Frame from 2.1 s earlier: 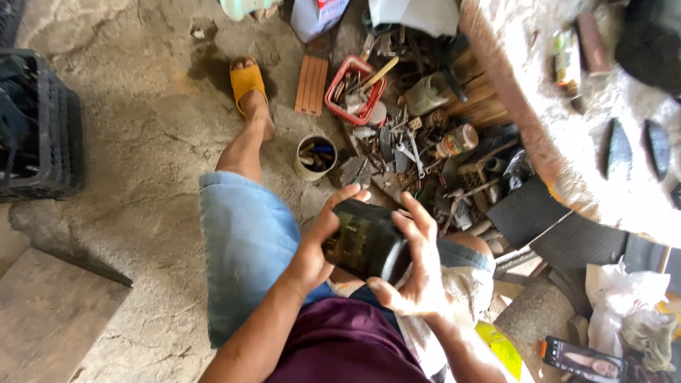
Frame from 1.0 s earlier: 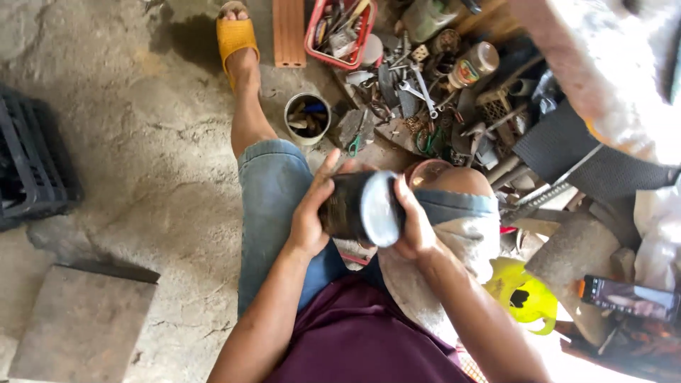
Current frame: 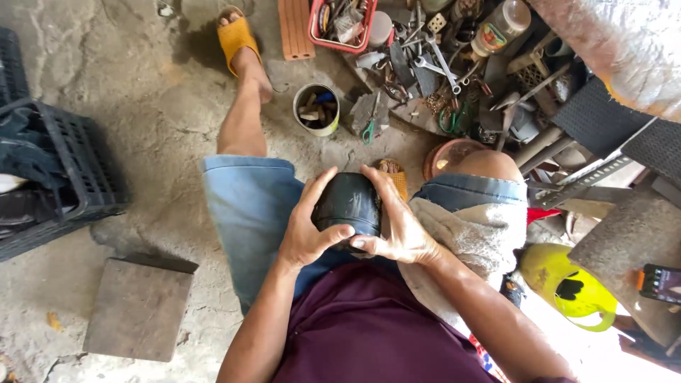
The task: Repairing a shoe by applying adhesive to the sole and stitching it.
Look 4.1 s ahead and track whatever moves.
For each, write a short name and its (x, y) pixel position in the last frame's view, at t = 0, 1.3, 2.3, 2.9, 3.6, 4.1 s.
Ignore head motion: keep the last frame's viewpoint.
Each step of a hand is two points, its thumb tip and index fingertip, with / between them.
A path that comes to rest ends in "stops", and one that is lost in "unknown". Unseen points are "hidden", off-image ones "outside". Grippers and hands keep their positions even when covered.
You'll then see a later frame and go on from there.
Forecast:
black round jar with lid: (348, 211) (383, 58) outside outside outside outside
white towel: (468, 243) (468, 243) (468, 243) (468, 243) (451, 263) (476, 268)
left hand: (357, 235)/(334, 169) (238, 186)/(203, 169) (202, 50)/(167, 41) (251, 139)/(219, 114) (389, 220)/(406, 194) (438, 216)/(432, 215)
right hand: (353, 249)/(365, 166) (398, 62)/(407, 71) outside (525, 94)/(523, 82) (487, 260)/(486, 250) (525, 220)/(554, 209)

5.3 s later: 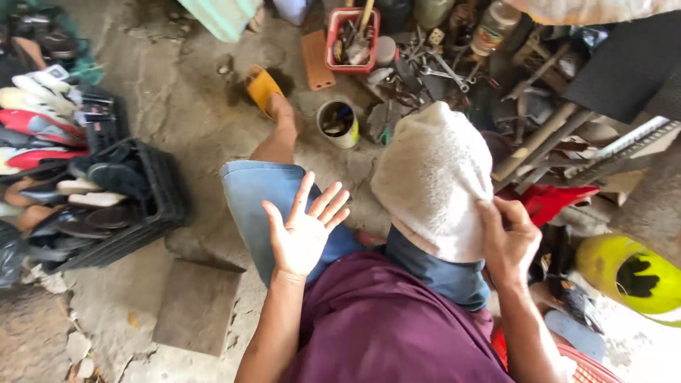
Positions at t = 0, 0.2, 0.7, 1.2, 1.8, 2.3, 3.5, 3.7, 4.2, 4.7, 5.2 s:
white towel: (436, 183) (437, 184) (458, 179) (477, 195) (425, 175) stops
black shoe sole with white stitching: hidden hidden hidden hidden (522, 250) (492, 267) (466, 155) (472, 166) (443, 145) (438, 167) (428, 171)
wooden-handled stitching awl: hidden hidden hidden hidden hidden hidden hidden hidden (311, 106) (298, 177) (335, 191)
left hand: (263, 203)/(313, 174) (276, 190)/(335, 159) (370, 174)/(400, 147) (418, 201)/(409, 201) (385, 195)/(381, 171) (277, 176)/(244, 155) (325, 146)/(325, 142) (343, 128)/(343, 119) (294, 117)/(299, 112) (294, 184)/(298, 169) (345, 203)/(346, 177)
right hand: (482, 204)/(488, 198) (495, 198)/(493, 211) (514, 155)/(517, 140) (525, 127)/(530, 125) (461, 244)/(461, 239) (491, 284)/(517, 286) (488, 170)/(503, 170) (489, 170)/(504, 171) (462, 145)/(470, 150) (469, 168)/(469, 169) (449, 192)/(456, 188)

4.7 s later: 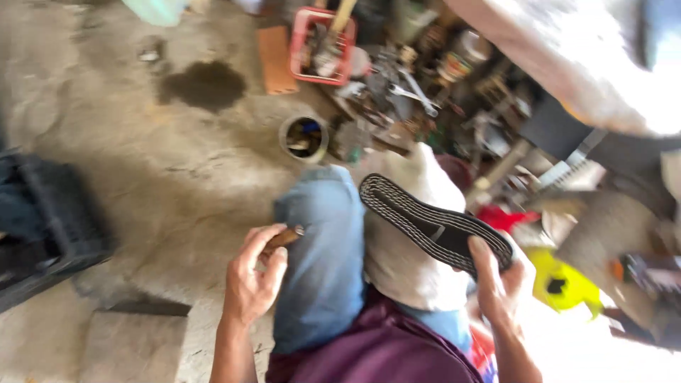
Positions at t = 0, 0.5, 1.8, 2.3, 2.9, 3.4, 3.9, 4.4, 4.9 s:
black shoe sole with white stitching: (436, 227) (433, 237) (426, 229) (421, 228) (394, 238) stops
wooden-handled stitching awl: (284, 237) (344, 272) (422, 252) (400, 240) hidden hidden hidden (373, 246) (377, 257)
white stitching thread: (404, 240) (404, 240) (404, 240) (404, 240) (404, 240) (383, 245) (309, 255) (420, 270) (387, 245)
left hand: (280, 248)/(283, 227) (355, 284)/(355, 253) (401, 273)/(414, 256) (380, 258)/(397, 241) (362, 258)/(364, 251) (374, 253)/(386, 249) (353, 269)/(314, 271) (375, 260)/(367, 264) (381, 259)/(378, 266)
right hand: (474, 237)/(469, 233) (455, 261)/(457, 252) (441, 268)/(446, 252) (407, 272)/(423, 244) (422, 270)/(423, 239) (444, 266)/(436, 259) (429, 259)/(426, 236) (509, 309)/(486, 309) (419, 292)/(425, 249)

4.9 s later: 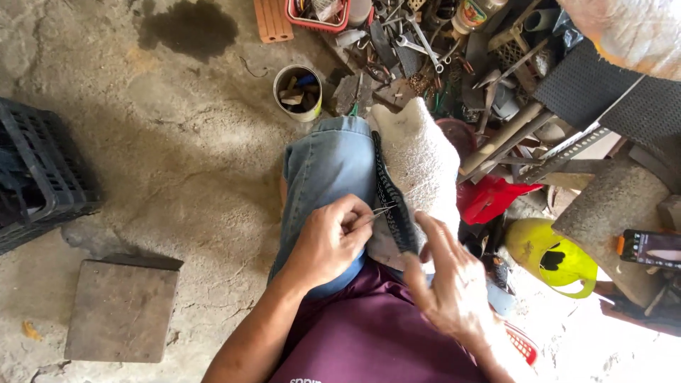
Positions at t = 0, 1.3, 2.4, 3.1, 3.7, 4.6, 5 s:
black shoe sole with white stitching: (392, 199) (412, 192) (403, 192) (383, 192) (403, 191) (406, 186) (406, 185)
wooden-handled stitching awl: (367, 217) (409, 218) (91, 306) (370, 227) (401, 230) (410, 204) (409, 204)
white stitching thread: (383, 210) (403, 221) (234, 229) (316, 214) stops
left hand: (371, 220)/(367, 227) (403, 218)/(415, 218) (58, 244)/(70, 283) (372, 226)/(382, 224) (395, 227)/(409, 210) stops
right hand: (408, 255)/(419, 211) (442, 232)/(435, 239) (412, 230)/(420, 226) (400, 216)/(405, 205) (411, 268)/(422, 212) (436, 215)/(434, 224) (434, 217)/(435, 222)

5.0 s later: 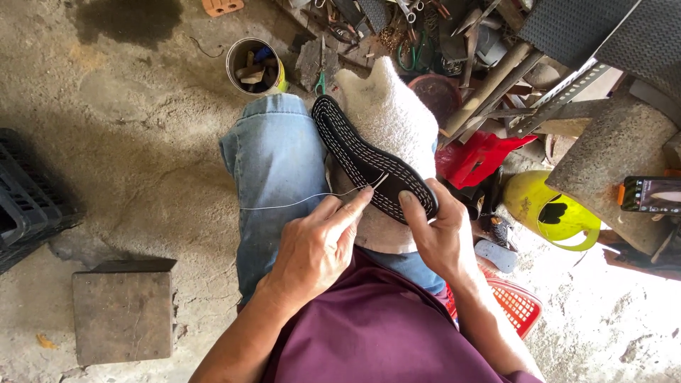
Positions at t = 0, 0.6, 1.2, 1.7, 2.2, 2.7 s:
black shoe sole with white stitching: (372, 165) (359, 170) (348, 176) (344, 179) (346, 179) (337, 185)
white stitching thread: (293, 203) (293, 203) (293, 203) (381, 176) (365, 199) (309, 193)
left hand: (355, 215)/(374, 190) (335, 204)/(369, 190) (336, 203)/(341, 197) (334, 196)/(325, 205) (344, 197)/(329, 205) (306, 229)/(260, 235)
right hand: (405, 196)/(407, 201) (380, 213)/(385, 201) (384, 192)/(387, 175) (474, 172)/(478, 169) (395, 234)/(388, 231) (387, 214)/(383, 184)

